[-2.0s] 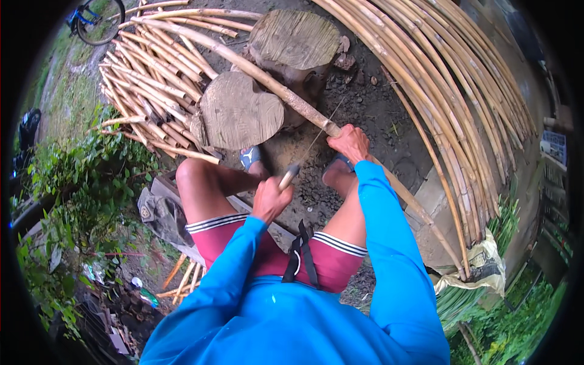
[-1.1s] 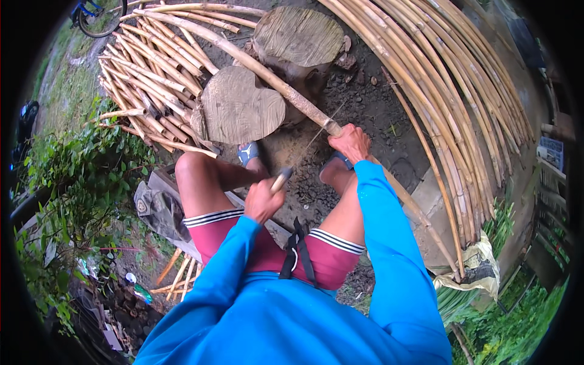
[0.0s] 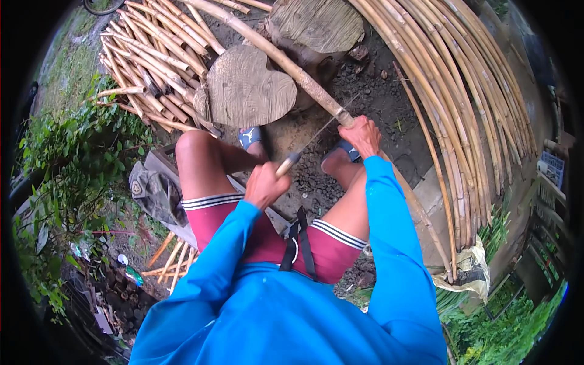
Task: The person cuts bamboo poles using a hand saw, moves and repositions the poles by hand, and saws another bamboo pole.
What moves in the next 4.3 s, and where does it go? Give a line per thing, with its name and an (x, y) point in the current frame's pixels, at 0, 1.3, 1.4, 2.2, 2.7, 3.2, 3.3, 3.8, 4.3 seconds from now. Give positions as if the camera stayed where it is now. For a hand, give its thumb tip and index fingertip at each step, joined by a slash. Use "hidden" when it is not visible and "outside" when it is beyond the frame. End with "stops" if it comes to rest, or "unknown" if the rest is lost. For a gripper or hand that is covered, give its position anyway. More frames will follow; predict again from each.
hand saw with wooden handle: (308, 144) (297, 145) (306, 139) (324, 117) (307, 146) (320, 128) (325, 118) (311, 149) (308, 152)
curved bamboo pole, thinner section: (260, 42) (241, 26) (250, 32) (242, 32) (254, 33) (251, 34) (241, 33) (258, 38) (258, 39)
left hand: (287, 167)/(282, 167) (281, 171)/(276, 169) (284, 165)/(278, 165) (297, 153)/(288, 153) (286, 171)/(281, 172) (293, 160)/(288, 160) (300, 152)/(292, 153) (285, 180)/(279, 179) (291, 172)/(286, 173)

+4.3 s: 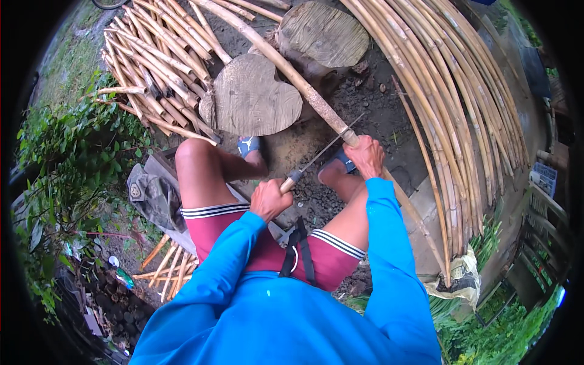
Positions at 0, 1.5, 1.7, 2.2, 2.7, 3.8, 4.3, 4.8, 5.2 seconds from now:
hand saw with wooden handle: (310, 164) (162, 207) (165, 190) (161, 209) stops
curved bamboo pole, thinner section: (267, 50) (241, 38) (241, 38) (241, 38) (236, 30) (341, 139) (356, 163) (333, 129) (329, 155)
straight bamboo pole, thicker section: (409, 206) (410, 139) (417, 137) (376, 115) (281, 141) (281, 163) (277, 167) (293, 149) (304, 158)
left hand: (293, 183)/(288, 184) (176, 221)/(169, 222) (181, 220)/(173, 221) (284, 221)/(286, 193) (279, 180)/(299, 204) (270, 114)/(302, 132) (252, 86)/(278, 104) (290, 125)/(308, 133) (304, 127)/(333, 134)
right hand: (347, 142)/(355, 143) (388, 149)/(396, 149) (387, 145)/(396, 151) (182, 99)/(209, 105) (289, 77)/(312, 68) (402, 270)/(412, 263) (396, 250)/(395, 260) (393, 258)/(391, 267) (385, 276)/(384, 279)

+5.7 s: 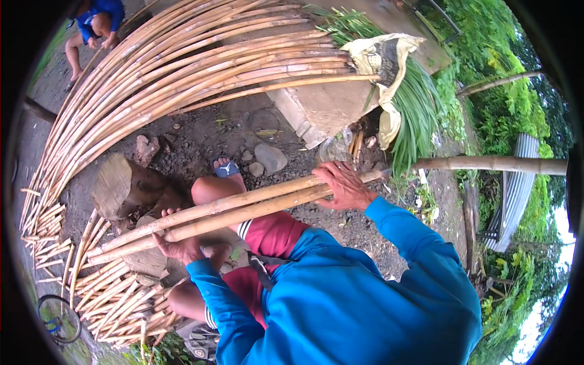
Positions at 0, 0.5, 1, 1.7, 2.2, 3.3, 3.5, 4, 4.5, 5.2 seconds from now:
curved bamboo pole, thinner section: (205, 210) (142, 280) (107, 324) (114, 301) (105, 280) outside outside outside outside outside
straight bamboo pole, thicker section: (228, 218) (160, 260) (123, 305) (83, 243) stops
left hand: (155, 236)/(163, 212) (154, 268)/(158, 251) (112, 325)/(108, 302) (186, 302)/(185, 290) (146, 316)/(138, 292) outside (293, 363)/(288, 358) outside outside outside
right hand: (320, 201)/(318, 172) (335, 219)/(322, 198) (200, 274)/(193, 259) (126, 289)/(130, 286) (197, 237)/(192, 232) (258, 321)/(246, 316) (278, 346)/(267, 343) (241, 322)/(235, 323) (195, 177)/(193, 174) (204, 189)/(210, 180)

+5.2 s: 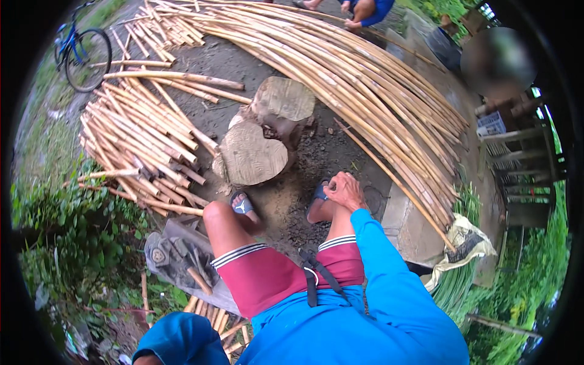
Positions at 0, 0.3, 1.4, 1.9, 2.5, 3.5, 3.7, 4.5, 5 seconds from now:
right hand: (325, 188)/(333, 188) (323, 192)/(332, 192) (332, 198)/(341, 201) (330, 192)/(338, 195) (330, 193)/(337, 195) (327, 187)/(331, 192) (320, 177)/(321, 180) (343, 125)/(348, 112) (346, 119)/(346, 122)

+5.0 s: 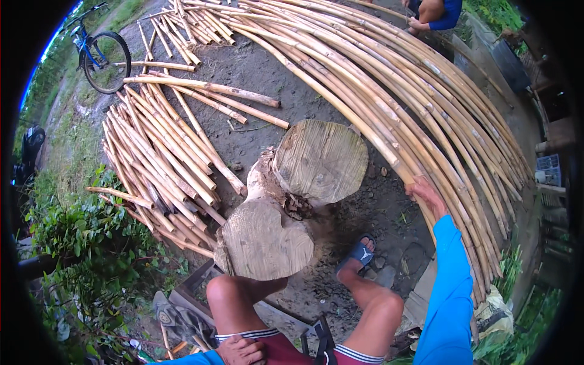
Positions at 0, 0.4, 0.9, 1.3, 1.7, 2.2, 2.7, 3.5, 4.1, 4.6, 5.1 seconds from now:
long bamboo pole: (383, 146) (404, 186) (372, 263) (396, 267) (394, 285) (382, 260) stops
thin orange bamboo stick: (455, 268) (455, 268) (455, 268) (455, 268) (455, 268) (455, 268) (455, 268) (424, 281) outside outside outside
left hand: outside/(264, 359) (262, 360)/(262, 353) (266, 355)/(261, 349) (259, 351)/(255, 340) (259, 347)/(255, 333) (264, 355)/(261, 343) (267, 359)/(268, 348) (270, 360)/(271, 352) (271, 354)/(268, 344) (305, 358)/(309, 343) (373, 326)/(367, 313)
right hand: (415, 188)/(413, 188) (458, 293)/(454, 288) (430, 338)/(433, 336) (426, 291)/(430, 284) (389, 283)/(392, 279) (380, 310)/(387, 303) (386, 288)/(389, 290) (387, 293)/(383, 298) outside outside outside

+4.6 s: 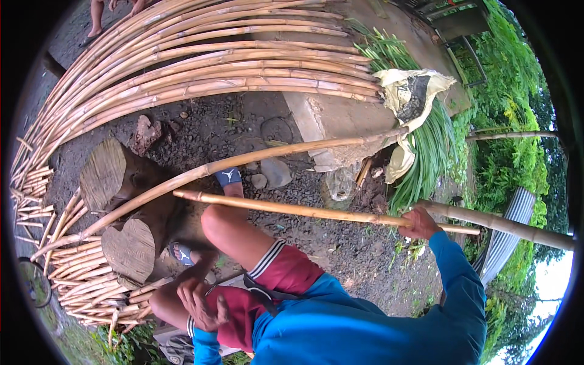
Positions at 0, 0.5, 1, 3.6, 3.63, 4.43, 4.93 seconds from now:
long bamboo pole: (210, 169) (210, 169) (236, 161) (167, 182) (168, 181) (161, 179) (180, 180)
thin orange bamboo stick: (324, 214) (314, 215) (280, 163) (260, 148) (261, 146) (260, 147) (284, 153)
left hand: (222, 295)/(205, 282) (221, 223)/(206, 219) (211, 177)/(206, 179) (223, 316)/(220, 317) (220, 321)/(217, 321) (208, 342)/(209, 345) (206, 351)/(210, 353)
right hand: (400, 232)/(406, 229) (382, 207)/(387, 200) (271, 175)/(277, 167) (278, 146)/(288, 140) (278, 146)/(289, 139) (280, 153)/(286, 139) (298, 155)/(295, 146)

